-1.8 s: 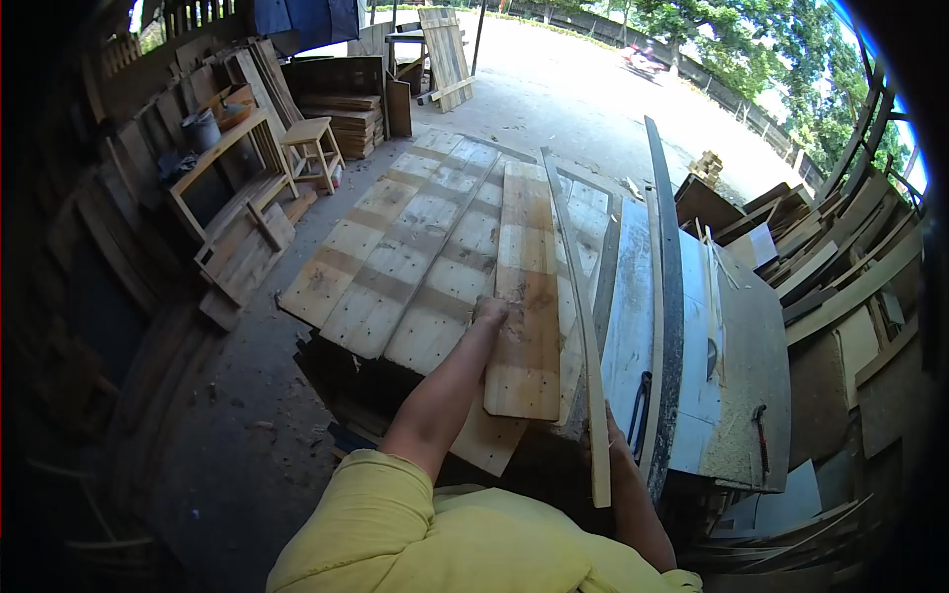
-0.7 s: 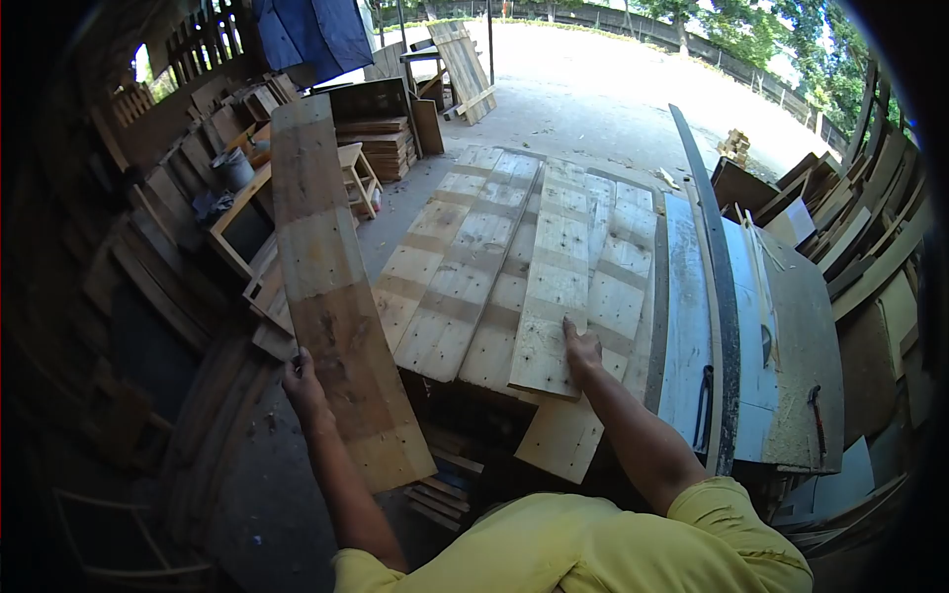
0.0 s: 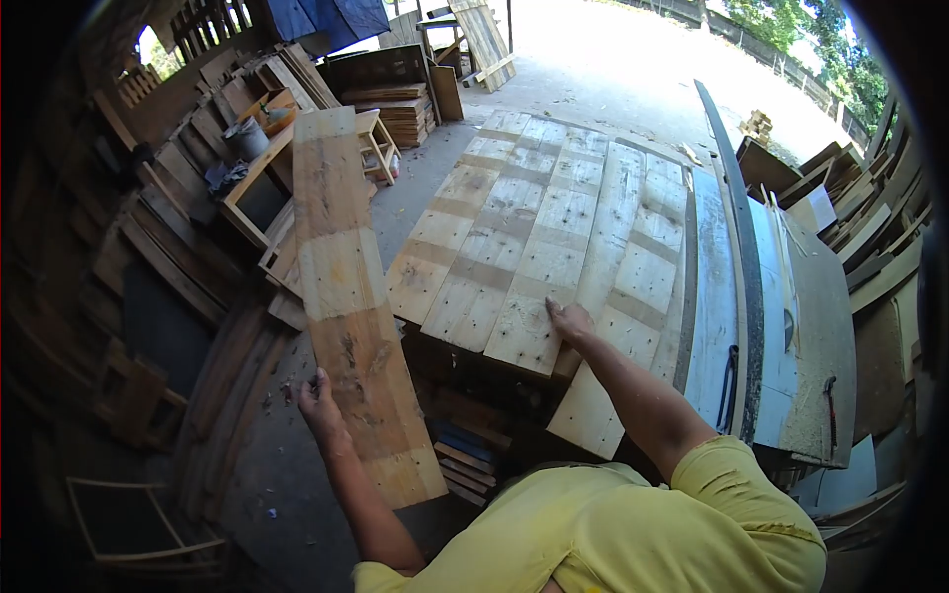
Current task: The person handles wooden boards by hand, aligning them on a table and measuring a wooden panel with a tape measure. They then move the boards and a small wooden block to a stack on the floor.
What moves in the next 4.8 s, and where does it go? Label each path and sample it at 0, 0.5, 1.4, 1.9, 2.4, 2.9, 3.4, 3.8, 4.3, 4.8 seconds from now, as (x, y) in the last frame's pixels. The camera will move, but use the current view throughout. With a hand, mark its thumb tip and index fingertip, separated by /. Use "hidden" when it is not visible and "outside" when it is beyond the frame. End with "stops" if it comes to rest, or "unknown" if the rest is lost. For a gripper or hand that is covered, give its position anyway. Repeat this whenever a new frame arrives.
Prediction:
reddish-brown wooden board: (344, 294) (444, 268) (522, 247) (541, 250) stops
pale wooden board with nail holes: (558, 242) (580, 239) stops
left hand: (317, 368)/(326, 375) (397, 333)/(404, 343) (479, 271)/(481, 282) (522, 276)/(502, 266) (768, 266)/(757, 268) (791, 278)/(781, 273) (803, 249)/(797, 251) (776, 185)/(755, 174) (678, 186)/(649, 170) (589, 372)/(569, 371)
right hand: (547, 296)/(564, 321) (547, 317)/(554, 344) (677, 450)/(666, 465) (738, 470)/(725, 480) (762, 510)/(753, 515) (720, 581)/outside (706, 581)/outside (716, 573)/(709, 579) (740, 553)/(735, 554) (752, 502)/(746, 504)

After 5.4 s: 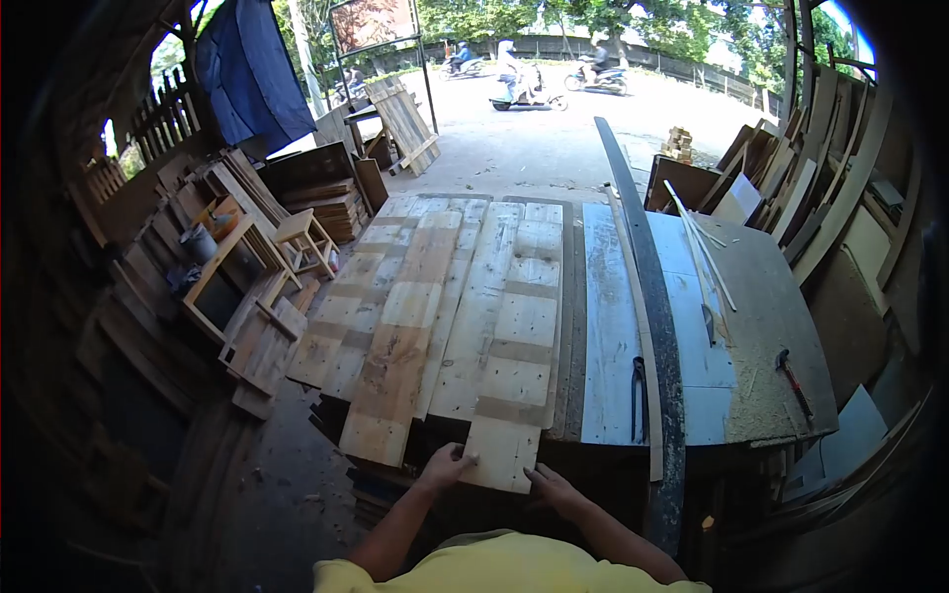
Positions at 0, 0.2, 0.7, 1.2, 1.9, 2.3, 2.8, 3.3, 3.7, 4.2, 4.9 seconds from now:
pale wooden board with dark bands: (525, 326) (535, 331) (547, 319) (550, 306) (559, 268) (556, 264) (534, 272) (532, 274) (567, 331) (663, 386) (694, 497)
left hand: (477, 455)/(464, 453) (492, 450)/(493, 456) (474, 403)/(497, 396) (467, 398)/(495, 392) (410, 331)/(494, 346) (403, 324)/(486, 335) (418, 337)/(475, 338) (437, 336)/(495, 338) (572, 479)/(568, 469) (656, 532)/(651, 523) (710, 495)/(715, 472)
right hand: (528, 471)/(523, 473) (543, 468)/(538, 468) (576, 428)/(561, 422) (584, 415)/(566, 404) (654, 331)/(569, 356) (653, 320)/(566, 341) (644, 329)/(548, 353) (634, 328)/(567, 349) (611, 432)/(599, 445) (701, 502)/(686, 520) outside

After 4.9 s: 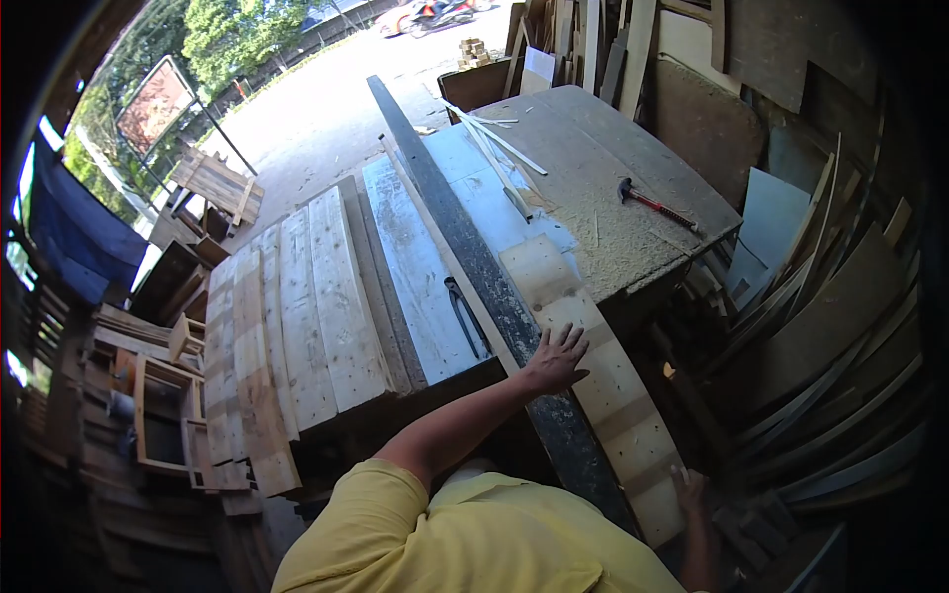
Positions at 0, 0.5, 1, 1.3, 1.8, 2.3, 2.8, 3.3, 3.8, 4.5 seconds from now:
pale wooden board with dark bands: (601, 371) (588, 359) (597, 371) (599, 373) (596, 371) (623, 383) (630, 394) (625, 395) (610, 395) (599, 387)
left hand: (585, 373)/(581, 345) (559, 350)/(564, 322) (560, 347)/(566, 323) (560, 348)/(566, 324) (559, 348)/(564, 324) (620, 442)/(638, 425) (643, 471)/(654, 464) (650, 467)/(660, 469) (680, 439)/(676, 436) (591, 360)/(595, 333)
right hand: (673, 470)/(685, 482) (662, 452)/(674, 461) (666, 451)/(677, 467) (663, 453)/(675, 468) (659, 452)/(670, 467) (681, 444)/(688, 465) (688, 454)/(678, 483) (672, 465)/(658, 490) (675, 464)/(674, 484) (670, 464)/(679, 476)

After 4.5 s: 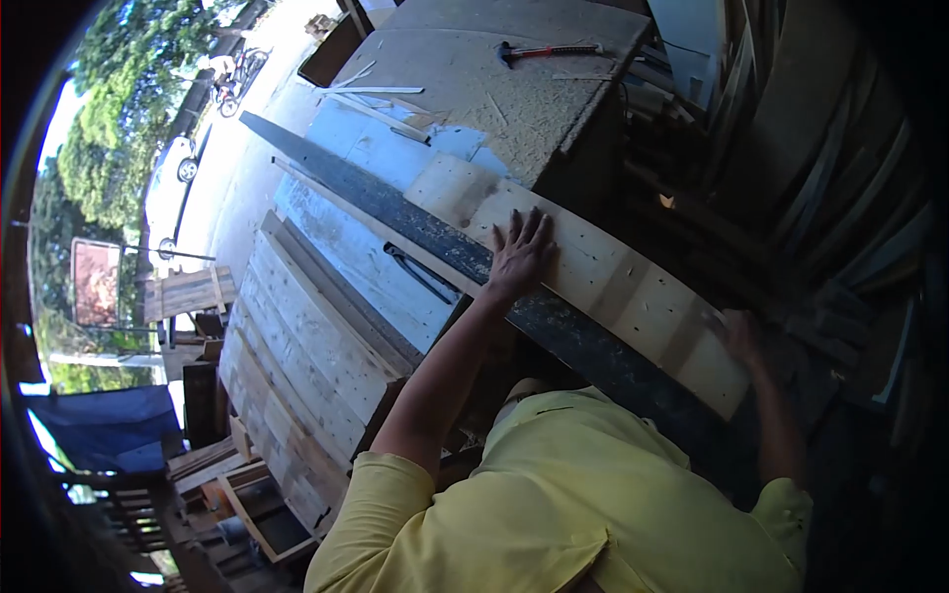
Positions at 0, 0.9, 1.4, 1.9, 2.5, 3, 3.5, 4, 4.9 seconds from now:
pale wooden board with dark bands: (581, 270) (570, 254) (595, 237) (601, 243) (554, 246) (544, 240) (525, 228) (497, 210) (432, 177)
left hand: (554, 246)/(544, 216) (540, 240)/(531, 206) (448, 244)/(453, 221) (484, 256)/(500, 247) (521, 234)/(494, 209) (510, 229)/(484, 204) (491, 215)/(465, 194) (491, 214)/(464, 198) (450, 195)/(427, 182)
right hand: (704, 316)/(722, 323) (691, 302)/(714, 312) (730, 277)/(749, 289) (733, 282)/(756, 292) (683, 305)/(706, 312) (670, 301)/(698, 306) (647, 285)/(677, 291) (606, 255)/(638, 263) (535, 214)/(572, 221)

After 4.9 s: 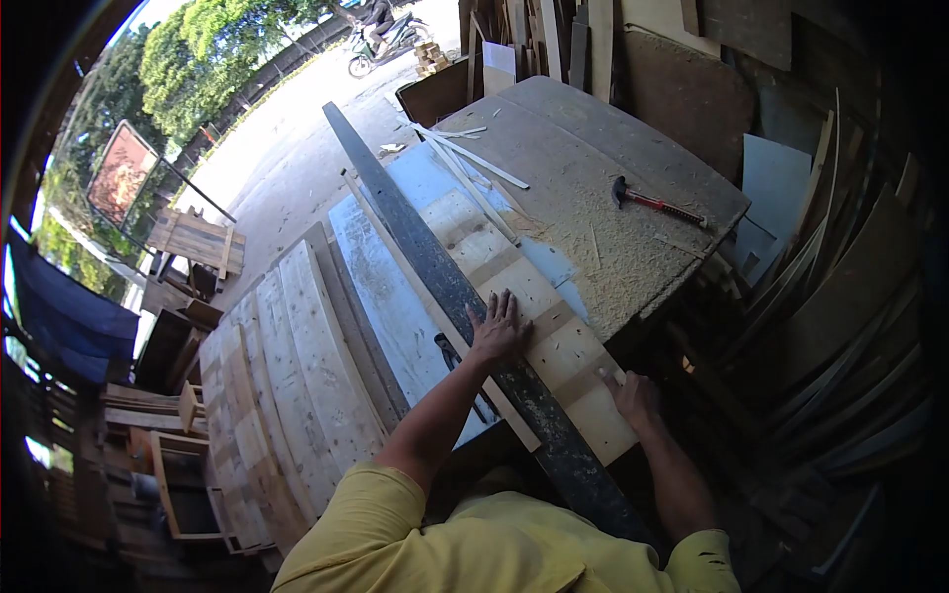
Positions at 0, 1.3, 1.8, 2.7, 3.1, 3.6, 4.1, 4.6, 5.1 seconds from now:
pale wooden board with dark bands: (519, 296) (500, 273) (483, 253) (458, 225) (450, 215) (450, 214) (444, 203) (439, 202) (431, 193)
left hand: (530, 322)/(509, 295) (500, 290)/(485, 264) (485, 266)/(469, 245) (461, 238)/(450, 224) (452, 226)/(442, 214) (447, 216)/(436, 206) unknown
right hand: (603, 375)/(628, 388) (621, 381)/(623, 372) (600, 355)/(602, 347) (568, 317)/(573, 309) (554, 302)/(561, 295) (543, 289)/(549, 281) (507, 323)/(515, 326) (493, 308)/(502, 313) (482, 293)/(490, 297)

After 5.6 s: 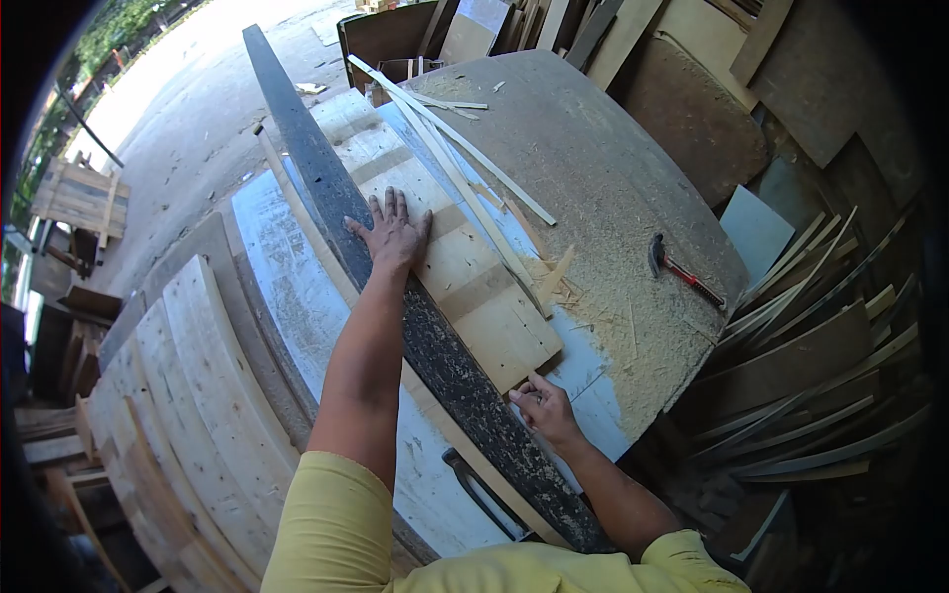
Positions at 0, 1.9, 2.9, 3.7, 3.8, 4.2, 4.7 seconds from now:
pale wooden board with dark bands: (423, 215) (366, 152) (474, 289) (844, 364) (756, 339) (694, 432) (694, 455)
long narrow wooden stick: (348, 296) (348, 296) (348, 296) (348, 296) (348, 296) (411, 329) (505, 387)
thin brown wood offcut: (522, 225) outside hidden hidden hidden hidden hidden
right hand: (511, 392)/(521, 397) (420, 272)/(429, 260) (618, 424)/(625, 401) (757, 469)/(759, 432) (752, 482)/(746, 457) (699, 538)/(694, 521) (716, 529)/(710, 531)

